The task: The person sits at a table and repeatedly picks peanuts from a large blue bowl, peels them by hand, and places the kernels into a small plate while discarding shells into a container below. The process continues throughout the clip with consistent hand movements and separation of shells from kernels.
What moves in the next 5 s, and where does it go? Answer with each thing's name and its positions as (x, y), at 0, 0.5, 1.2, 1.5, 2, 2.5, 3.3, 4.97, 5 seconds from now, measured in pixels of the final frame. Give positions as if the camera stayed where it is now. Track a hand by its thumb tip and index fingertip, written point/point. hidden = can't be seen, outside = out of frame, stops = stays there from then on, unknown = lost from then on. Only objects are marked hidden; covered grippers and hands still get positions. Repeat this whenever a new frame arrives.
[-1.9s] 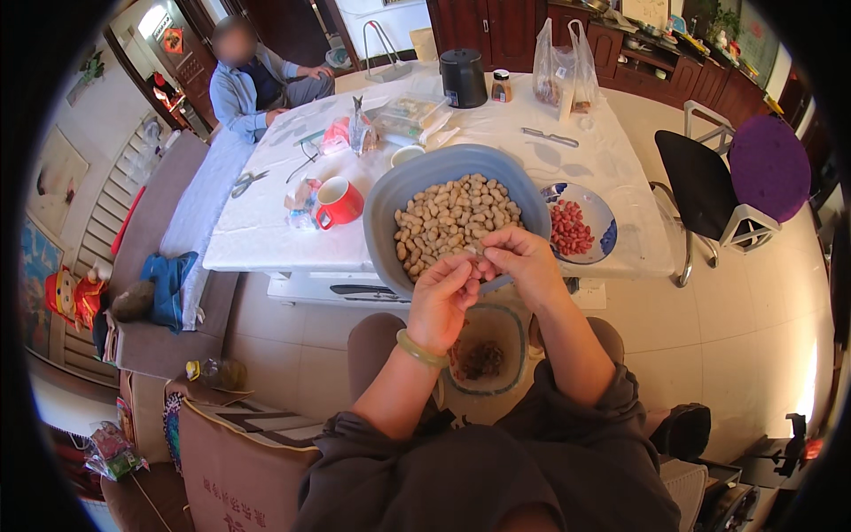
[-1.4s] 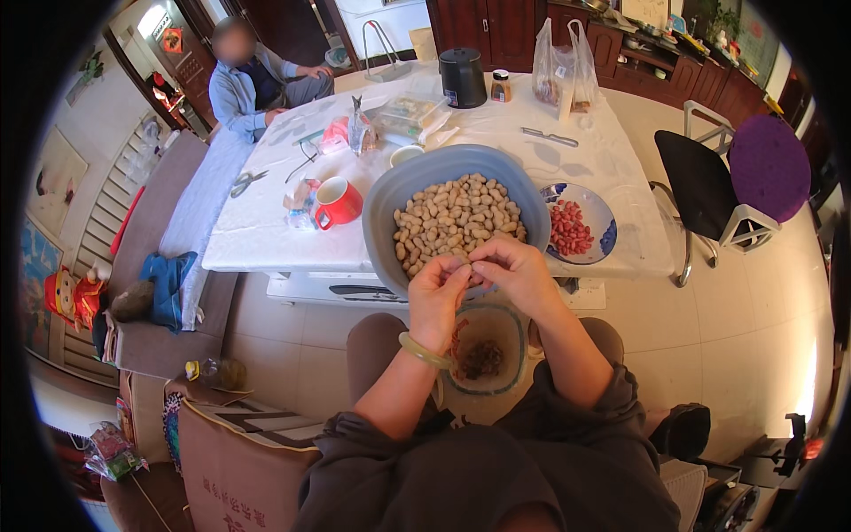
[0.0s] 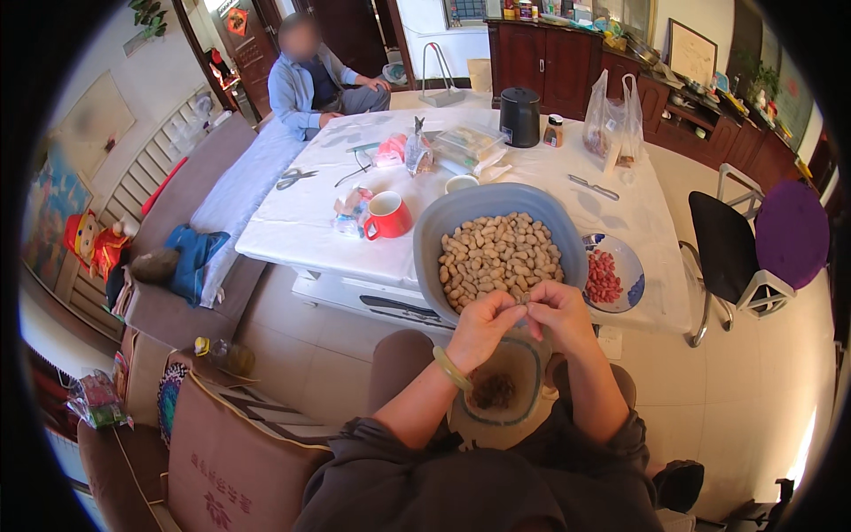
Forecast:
peanut pod: (523, 305) (516, 298) (516, 331) (509, 350) hidden hidden hidden hidden hidden
handful of red peanut kernels: hidden hidden (478, 297) (468, 293) (457, 282) (456, 282) (460, 282) hidden hidden
left hand: (520, 308)/(516, 314) (511, 299)/(509, 306) (452, 270)/(488, 277) (445, 268)/(478, 272) (434, 261)/(466, 263) (438, 261)/(465, 263) (445, 264)/(466, 264) (503, 297)/(508, 293) (502, 297)/(507, 294)
right hand: (528, 304)/(531, 307) (520, 300)/(525, 303) (528, 330)/(527, 330) (523, 345)/(521, 342) (544, 280)/(540, 276) (523, 293)/(526, 287) (520, 284)/(518, 269) (497, 296)/(494, 287) (496, 296)/(495, 288)

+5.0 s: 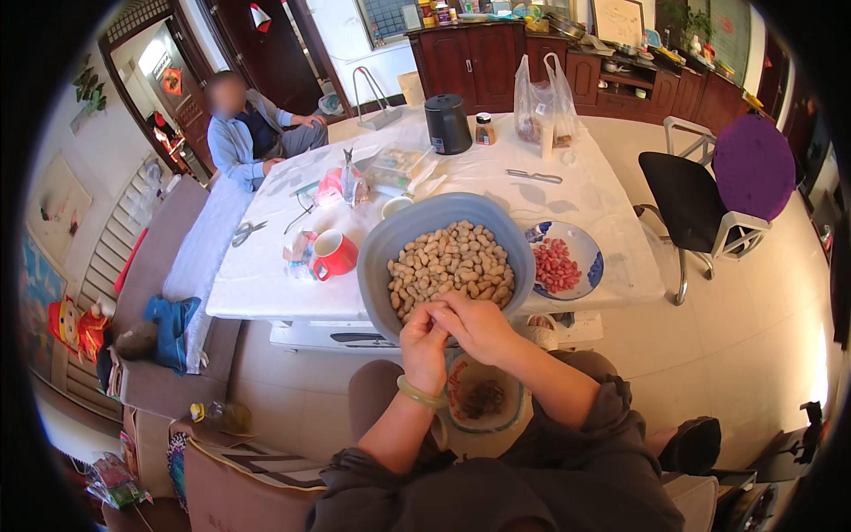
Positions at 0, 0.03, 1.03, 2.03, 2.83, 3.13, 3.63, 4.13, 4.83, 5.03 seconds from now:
peanut pod: hidden hidden hidden (441, 301) (442, 305) (439, 304) (442, 296) (444, 299) (456, 301) (468, 297)
left hand: (447, 313)/(451, 308) (446, 314)/(451, 309) (448, 313)/(454, 311) (436, 304)/(454, 291) (429, 299)/(454, 291) (423, 300)/(448, 289) (424, 301)/(444, 302) (425, 300)/(444, 300) (431, 300)/(453, 304) (417, 297)/(448, 296)
right hand: (441, 314)/(439, 305) (440, 314)/(440, 306) (446, 306)/(453, 311) (446, 312)/(445, 304) (447, 311)/(440, 303) (446, 308)/(438, 305) (451, 302)/(441, 299) (454, 301)/(447, 300) (457, 309)/(462, 296) (467, 313)/(476, 299)

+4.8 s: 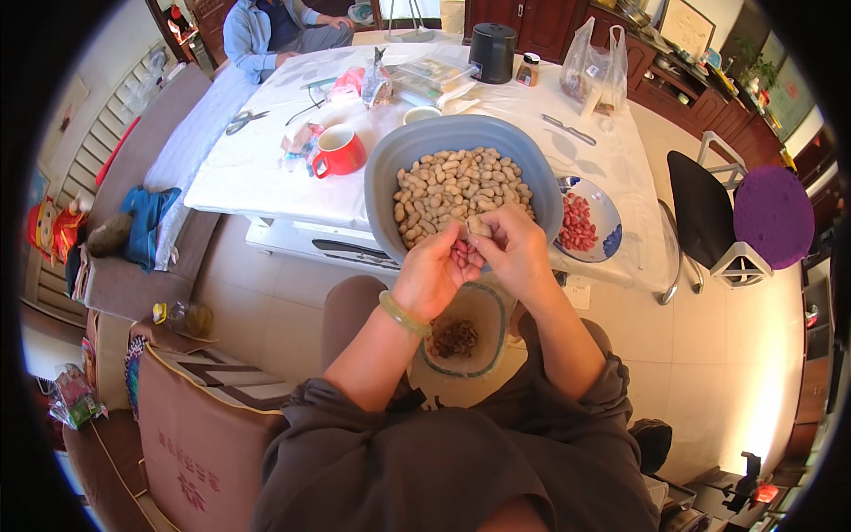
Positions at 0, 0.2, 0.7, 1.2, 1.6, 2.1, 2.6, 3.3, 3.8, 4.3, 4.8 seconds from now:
peanut pod: (477, 227) (492, 227) (472, 308) hidden hidden hidden hidden hidden hidden hidden hidden
handful of red peanut kernels: (461, 251) (452, 244) (427, 229) (487, 191) (540, 177) (568, 194) hidden hidden hidden hidden hidden
peanut pod: hidden hidden hidden hidden hidden hidden hidden hidden hidden (506, 202) (472, 217)
left hand: (449, 220)/(474, 231) (434, 213)/(469, 220) (400, 201)/(438, 204) (468, 157)/(504, 168) (528, 142)/(555, 159) (564, 155)/(573, 178) (539, 148)/(549, 163) (467, 237)/(475, 223) (515, 237)/(517, 223) (503, 198)/(508, 191) (453, 207)/(468, 212)
right hand: (477, 237)/(486, 225) (488, 244)/(502, 231) (484, 290)/(493, 275) (490, 245)/(494, 235) (569, 199)/(563, 187) (630, 205)/(624, 197) (619, 196)/(612, 189) (549, 191)/(540, 182) (549, 190)/(541, 183) (539, 194)/(532, 187) (483, 221)/(476, 210)

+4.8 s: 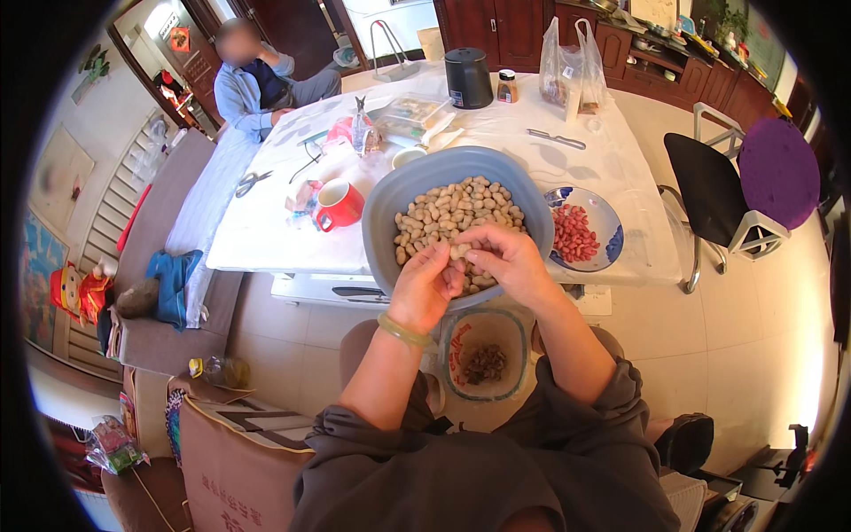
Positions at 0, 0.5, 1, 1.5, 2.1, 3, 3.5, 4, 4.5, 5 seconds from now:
peanut pod: (459, 251) (455, 251) (455, 261) (453, 264) (447, 260) hidden hidden (454, 256) (452, 260) (446, 262)
left hand: (441, 245)/(456, 247) (451, 264)/(451, 253) (455, 272)/(453, 267) (453, 275)/(451, 274) (444, 265)/(450, 253) (455, 275)/(460, 267) (460, 270)/(463, 262) (441, 257)/(449, 242) (441, 261)/(453, 250) (433, 261)/(449, 259)
right hand: (469, 253)/(461, 244) (459, 260)/(459, 253) (460, 263)/(465, 264) (456, 264)/(461, 266) (461, 259)/(453, 245) (449, 270)/(454, 266) (457, 260)/(458, 259) (457, 263)/(458, 248) (452, 273)/(459, 271) (448, 276)/(452, 276)

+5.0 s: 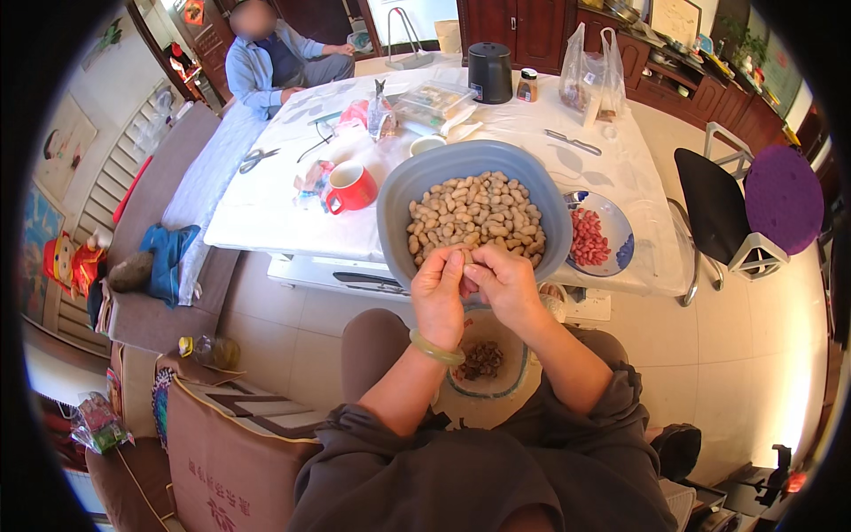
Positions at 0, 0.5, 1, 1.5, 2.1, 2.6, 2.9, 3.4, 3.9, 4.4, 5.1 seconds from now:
peanut pod: (467, 255) (466, 254) (468, 248) (474, 242) (485, 237) (488, 242) (484, 242) (456, 270) (492, 246) (500, 271) hidden
left hand: (455, 253)/(471, 252) (451, 251)/(466, 252) (454, 243)/(467, 246) (456, 238)/(469, 239) (456, 243)/(472, 240) (465, 249)/(478, 243) (464, 247)/(478, 239) (463, 251)/(475, 241) (462, 247)/(484, 251) (427, 240)/(437, 240) (452, 260)/(445, 252)
right hand: (468, 269)/(471, 270) (468, 267)/(473, 265) (471, 258)/(475, 260) (478, 251)/(477, 258) (488, 242)/(481, 248) (495, 237)/(489, 240) (489, 242)/(496, 236) (476, 274)/(468, 259) (502, 235)/(501, 231) (509, 265)/(503, 254) (512, 275)/(504, 263)

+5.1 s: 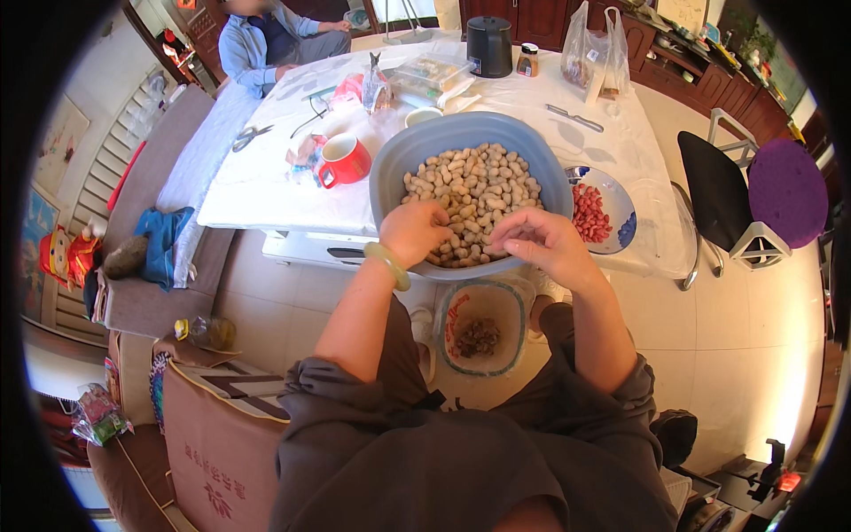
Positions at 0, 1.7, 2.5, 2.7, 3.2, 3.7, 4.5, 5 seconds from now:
peanut pod: hidden (485, 213) (476, 241) (481, 239) hidden hidden (479, 224) (479, 225)
left hand: (447, 233)/(440, 224) (471, 219)/(475, 208) (469, 222)/(479, 231) (472, 221)/(484, 230) (476, 231)/(481, 231) (480, 234)/(484, 232) (474, 225)/(487, 208) (468, 225)/(492, 217)
right hand: (509, 248)/(501, 235) (490, 226)/(488, 194) (481, 231)/(467, 215) (485, 227)/(471, 212) (475, 229)/(471, 218) (480, 229)/(476, 218) (484, 239)/(482, 231) (484, 236)/(480, 230)

